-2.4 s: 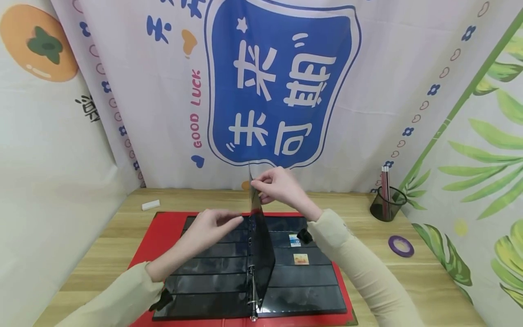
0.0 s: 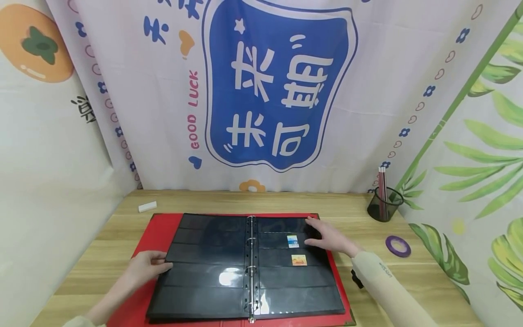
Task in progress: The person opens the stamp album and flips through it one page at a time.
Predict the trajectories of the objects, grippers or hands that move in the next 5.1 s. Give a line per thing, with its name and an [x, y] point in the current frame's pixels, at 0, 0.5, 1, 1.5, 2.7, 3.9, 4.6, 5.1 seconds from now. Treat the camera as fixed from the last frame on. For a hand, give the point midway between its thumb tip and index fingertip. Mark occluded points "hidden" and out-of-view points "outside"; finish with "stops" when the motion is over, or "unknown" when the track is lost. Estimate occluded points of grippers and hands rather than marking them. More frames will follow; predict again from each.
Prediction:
black album page with blue and orange stamps: [296, 264] [296, 264] [296, 264] [296, 264] [294, 265] [292, 247] [278, 237] [270, 235]
left hand: [163, 259] [168, 257] [184, 256] stops
right hand: [298, 230] [300, 232] [300, 232] [299, 233] [302, 227] [311, 209] [280, 195] [264, 191]

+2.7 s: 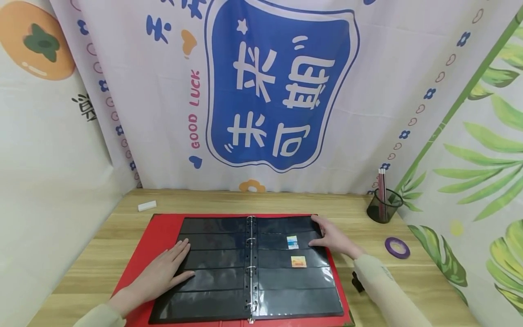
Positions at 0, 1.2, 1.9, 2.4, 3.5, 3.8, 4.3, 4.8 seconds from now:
black album page with blue and orange stamps: [295, 265] [293, 248] [279, 237] [271, 235] [257, 242] [243, 245] [211, 248] [203, 261]
right hand: [302, 228] [312, 210] [281, 195] [265, 191] [244, 192] [247, 192] [274, 209] [293, 222]

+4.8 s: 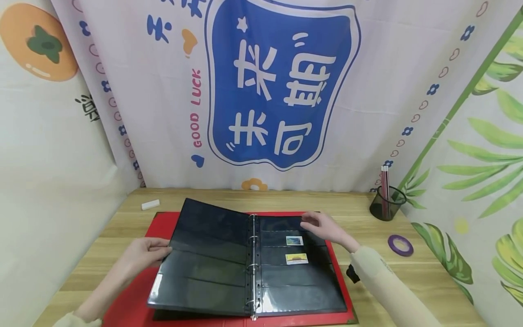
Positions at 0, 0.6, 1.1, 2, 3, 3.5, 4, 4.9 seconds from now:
black album page with teal and yellow stamps: [298, 263] [298, 263] [298, 263] [298, 263] [298, 262] [298, 258] [290, 243] [270, 239]
left hand: [165, 245] [167, 257] [178, 252] [190, 258] unknown
right hand: [294, 220] [298, 228] [302, 231] [302, 233] [311, 224] [320, 229] [302, 202] [259, 190]

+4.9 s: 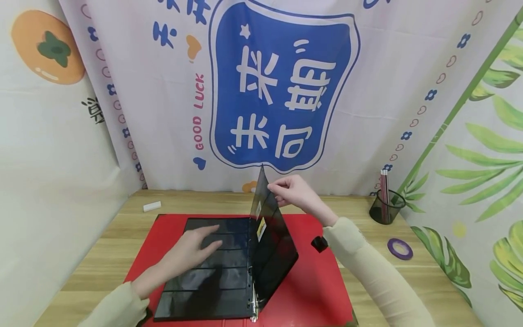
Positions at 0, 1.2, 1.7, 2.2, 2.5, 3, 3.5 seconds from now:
black album page with teal and yellow stamps: [271, 236] [240, 247] [215, 249] [209, 257] [207, 262] [209, 264] hidden
left hand: [214, 235] [229, 207] [197, 218] [171, 239] [166, 252] [168, 260] unknown
right hand: [260, 191] [251, 198] [284, 230] [291, 245] unknown

